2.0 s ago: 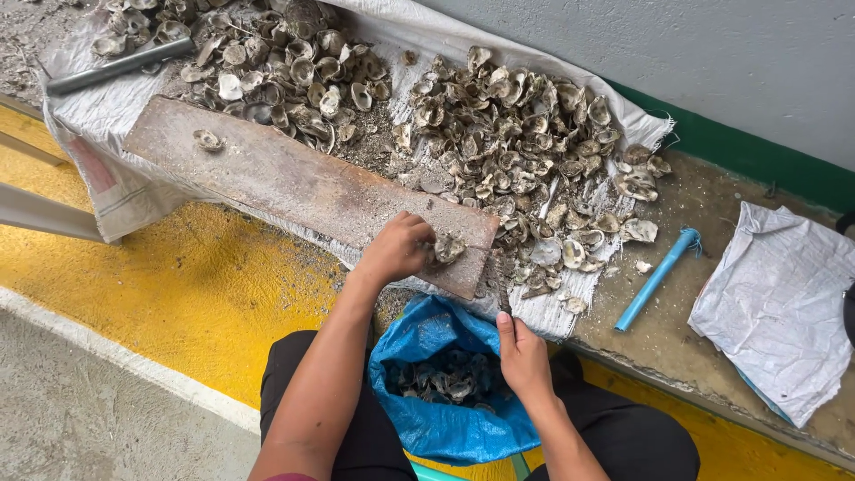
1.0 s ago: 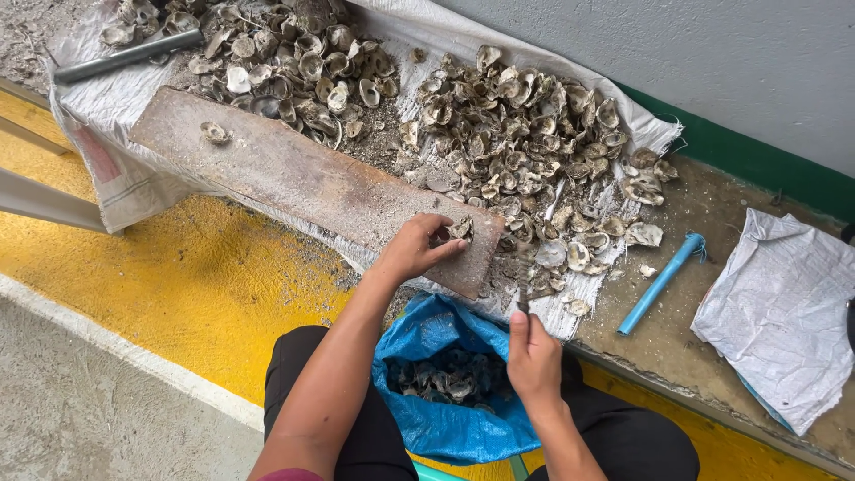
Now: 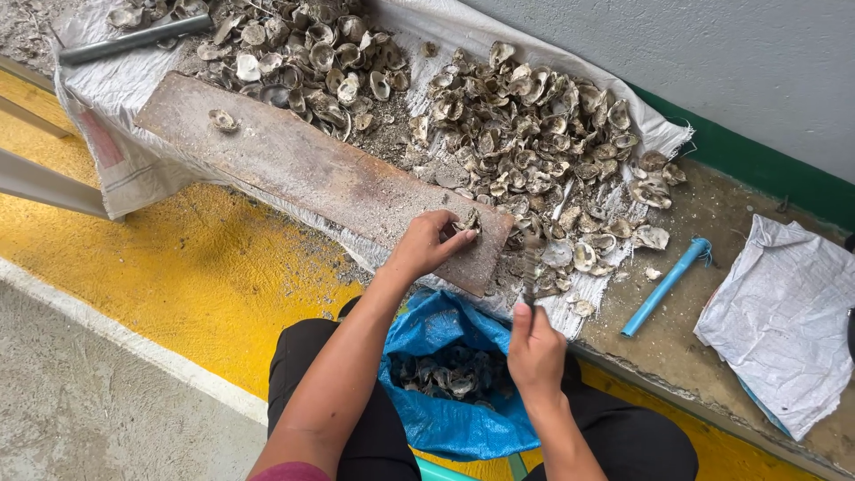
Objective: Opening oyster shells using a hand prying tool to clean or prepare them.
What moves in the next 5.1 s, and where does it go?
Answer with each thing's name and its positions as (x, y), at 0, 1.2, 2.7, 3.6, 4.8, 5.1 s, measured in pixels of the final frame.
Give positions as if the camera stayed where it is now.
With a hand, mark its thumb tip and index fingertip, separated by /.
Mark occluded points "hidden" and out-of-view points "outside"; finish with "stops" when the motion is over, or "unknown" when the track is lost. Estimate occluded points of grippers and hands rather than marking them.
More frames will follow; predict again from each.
rusty rebar pick tool: (528, 287) (515, 275) (512, 277) (502, 274) (502, 287) (508, 284)
small rough oyster shell: (466, 223) (478, 227) (467, 230) (474, 230) (479, 235) (483, 233)
left hand: (474, 235)/(456, 225) (476, 244)/(466, 251) (468, 238)/(456, 213) (457, 251)/(456, 249) (471, 259)/(470, 254) (478, 262)/(478, 255)
right hand: (514, 302)/(513, 327) (507, 299)/(510, 320) (510, 293)/(514, 322) (499, 299)/(512, 324) (496, 303)/(490, 339) (510, 299)/(497, 334)

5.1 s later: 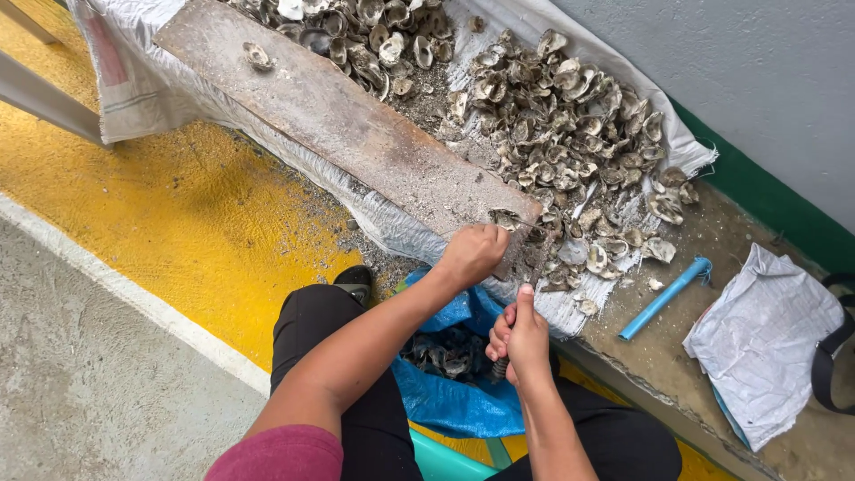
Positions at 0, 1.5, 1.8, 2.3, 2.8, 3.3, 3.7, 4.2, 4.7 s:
rusty rebar pick tool: (530, 273) (529, 267) (524, 268) (618, 272) (534, 265) (578, 278) (549, 267) (634, 274) (541, 269)
left hand: (494, 247)/(495, 240) (485, 189)/(474, 204) (487, 190)/(474, 203) (486, 188)/(474, 201) (484, 193)/(474, 204) stops
right hand: (531, 288)/(513, 320) (527, 283)/(525, 313) (523, 286)/(520, 317) (578, 298)/(552, 313) (527, 284)/(525, 312) (550, 283)/(537, 308) (542, 291)/(530, 318) (598, 298)/(565, 315) (533, 287)/(525, 314)

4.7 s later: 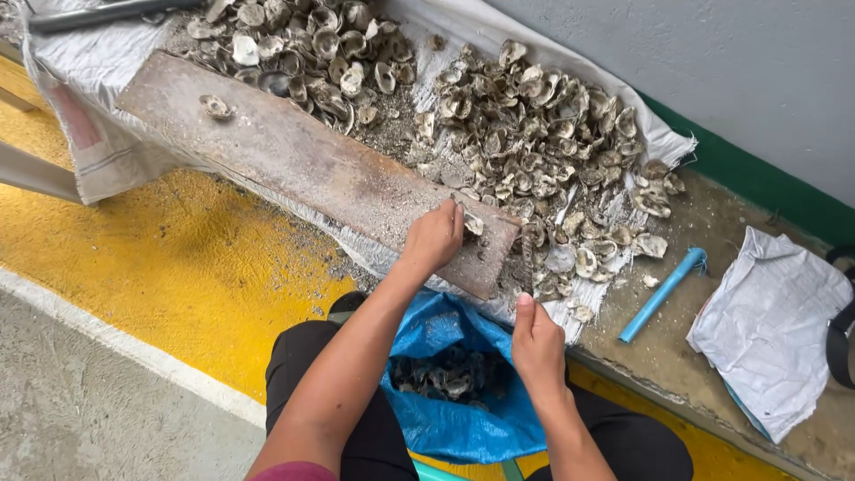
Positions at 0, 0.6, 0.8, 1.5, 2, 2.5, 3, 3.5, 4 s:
rusty rebar pick tool: (526, 273) (510, 274) (518, 275) (503, 275) (519, 271) (499, 278) (501, 273) (495, 288) (531, 279)
small rough oyster shell: (472, 224) (470, 221) (469, 226) (467, 222) (470, 219) (470, 223) (471, 221) (471, 215) (466, 208)
white flat oyster shell: hidden hidden hidden hidden hidden hidden hidden (472, 207) (460, 184)
left hand: (460, 204)/(451, 213) (460, 202)/(450, 209) (459, 202)/(450, 209) (462, 197)/(452, 205) (459, 199)/(449, 209) (459, 197)/(448, 205) (463, 204)/(449, 211) (459, 202)/(445, 210) (443, 183)/(441, 200)
right hand: (519, 293)/(516, 320) (513, 291)/(510, 314) (516, 292)/(514, 318) (502, 297)/(503, 319) (514, 293)/(510, 318) (498, 299)/(500, 326) (500, 292)/(494, 326) (492, 301)/(510, 323) (530, 303)/(520, 331)

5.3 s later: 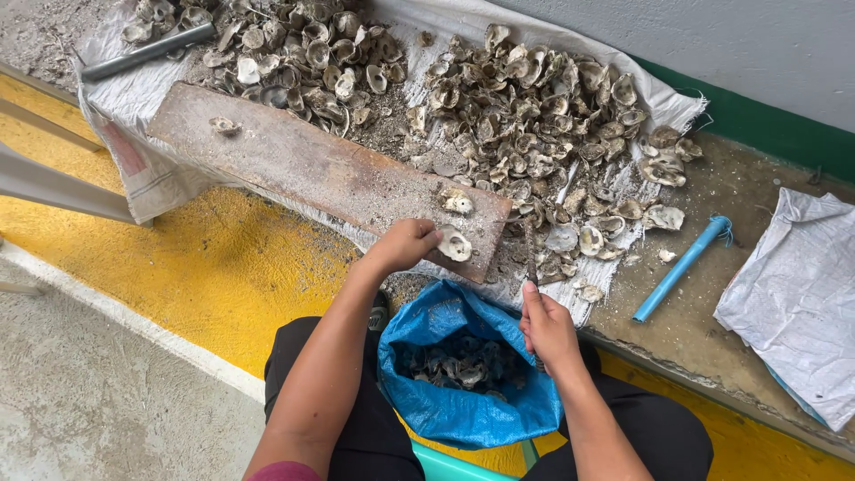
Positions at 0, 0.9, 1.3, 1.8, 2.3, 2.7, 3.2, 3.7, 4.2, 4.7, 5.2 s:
rusty rebar pick tool: (530, 262) (559, 260) (551, 260) (544, 252) (541, 254) (540, 253) (543, 258) (556, 253) (582, 235) (565, 234) (551, 243)
small rough oyster shell: (457, 203) (457, 203) (457, 203) (451, 200) (453, 226) (443, 213) (467, 316) hidden hidden hidden hidden
white flat oyster shell: (454, 246) (478, 347) (474, 363) hidden hidden hidden hidden hidden hidden hidden hidden
dark cupped oyster shell: hidden hidden hidden hidden hidden hidden hidden hidden (421, 81) (437, 75) (444, 183)
left hand: (440, 236)/(431, 246) (465, 341)/(458, 352) (462, 354)/(449, 366) (452, 203)/(432, 174) (438, 229)/(432, 224) (433, 216)/(429, 213) (452, 315)/(445, 311) (470, 342)/(465, 329) (422, 97)/(417, 77) (435, 61)/(441, 76) (437, 192)/(432, 196)
right hand: (529, 285)/(526, 319) (554, 281)/(543, 314) (546, 282)/(539, 317) (540, 273)/(534, 307) (537, 274)/(533, 308) (537, 274)/(534, 309) (538, 275)/(532, 307) (550, 274)/(545, 310) (573, 255)/(560, 286) (557, 255)/(547, 285) (546, 263)/(537, 297)

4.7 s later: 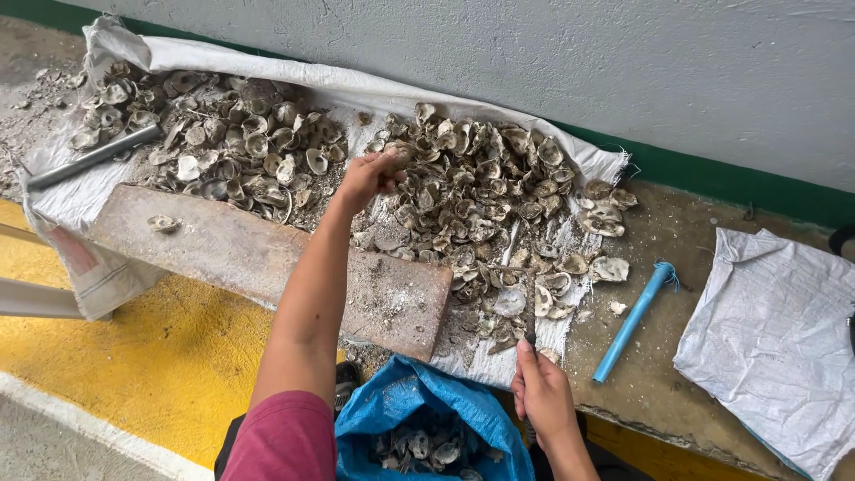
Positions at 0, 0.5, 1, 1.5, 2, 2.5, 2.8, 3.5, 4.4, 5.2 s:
rusty rebar pick tool: (530, 321) (516, 333) (457, 364) (473, 351) (495, 346) (492, 345) (484, 351) (454, 358) (491, 333) (470, 339)
dark cupped oyster shell: (393, 162) (402, 275) (404, 316) (404, 309) (405, 308) (412, 292) (408, 305) (417, 305) stops
left hand: (390, 151)/(397, 162) (395, 284)/(390, 289) (398, 333)/(396, 323) (399, 312)/(394, 313) (393, 301)/(385, 311) (399, 295)/(401, 306) (401, 318)/(397, 316) (403, 304)/(399, 300) (409, 307)/(407, 305) (412, 310)/(407, 307)
right hand: (524, 345)/(518, 377) (512, 356)/(508, 393) (452, 383)/(469, 407) (474, 375)/(472, 410) (497, 371)/(490, 401) (493, 369)/(487, 401) (486, 376)/(486, 407) (453, 381)/(468, 401) (495, 351)/(486, 387) (466, 359)/(476, 388)

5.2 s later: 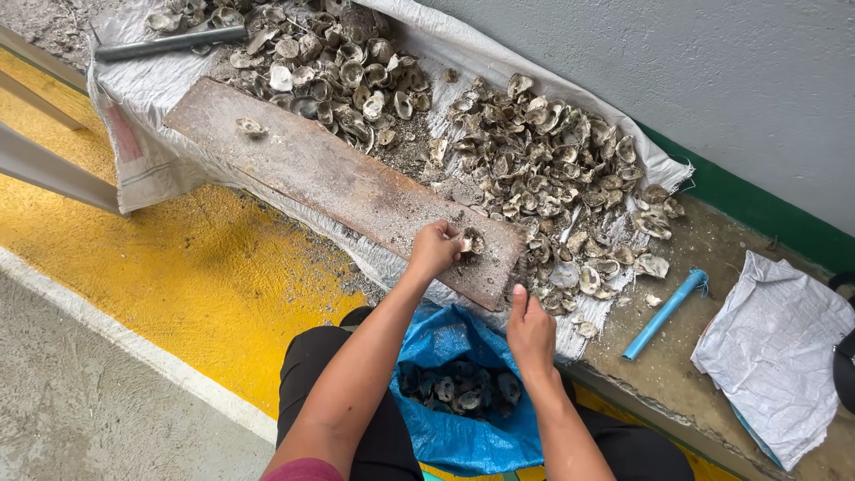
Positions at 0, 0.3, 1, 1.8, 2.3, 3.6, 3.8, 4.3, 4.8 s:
rusty rebar pick tool: (521, 273) (512, 277) (515, 277) (525, 287) (514, 290) (518, 287) (546, 285) (509, 285) (511, 294)
right hand: (518, 288)/(515, 317) (511, 292)/(508, 306) (517, 291)/(526, 321) (525, 305)/(528, 331) (514, 306)/(517, 330) (518, 304)/(517, 328) (535, 305)/(527, 328) (506, 304)/(511, 332) (507, 310)/(511, 333)

